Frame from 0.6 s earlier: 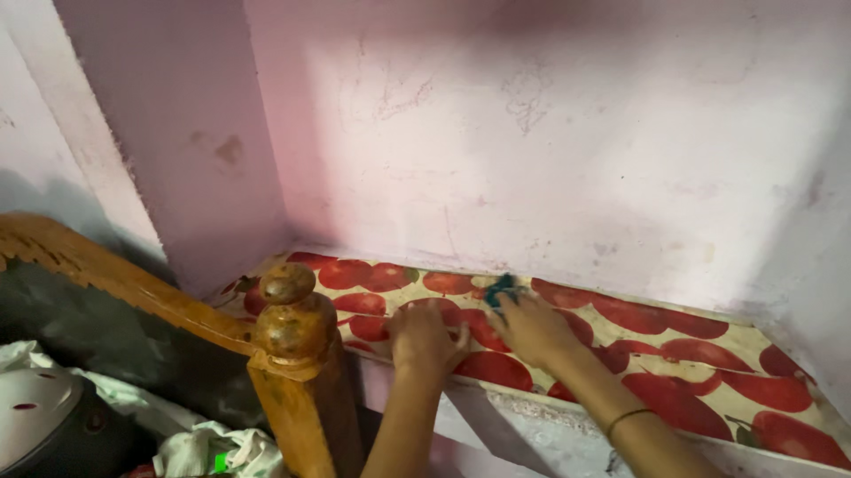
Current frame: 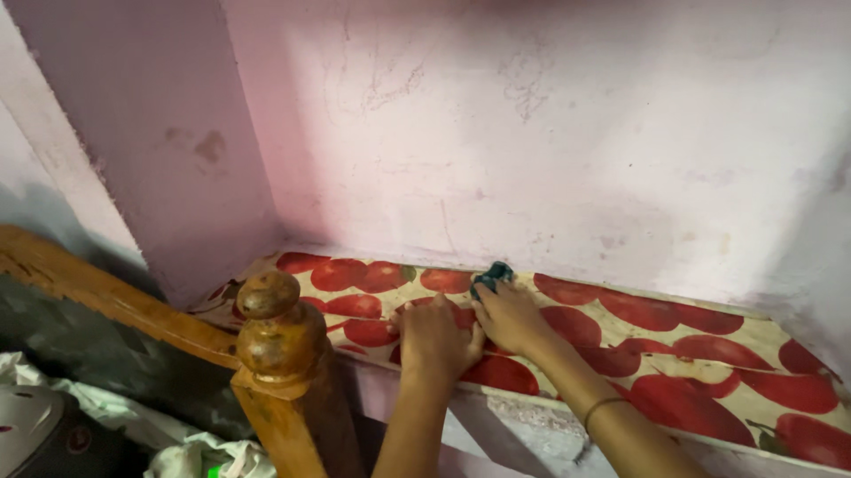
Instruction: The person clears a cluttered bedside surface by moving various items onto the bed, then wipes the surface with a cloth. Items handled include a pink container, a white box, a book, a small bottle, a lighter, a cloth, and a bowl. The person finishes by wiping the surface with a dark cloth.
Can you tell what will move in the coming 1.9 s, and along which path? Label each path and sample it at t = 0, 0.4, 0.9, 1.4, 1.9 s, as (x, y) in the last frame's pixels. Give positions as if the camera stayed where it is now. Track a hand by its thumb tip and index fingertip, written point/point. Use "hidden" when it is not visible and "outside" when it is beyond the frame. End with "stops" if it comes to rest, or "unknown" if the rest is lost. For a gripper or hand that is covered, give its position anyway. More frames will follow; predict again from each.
dark teal cloth: (492, 278) (550, 286) (601, 288) (566, 300) (552, 294)
right hand: (476, 303)/(477, 282) (545, 310)/(549, 294) (571, 309)/(583, 303) (566, 332)/(564, 308) (543, 322)/(549, 304)

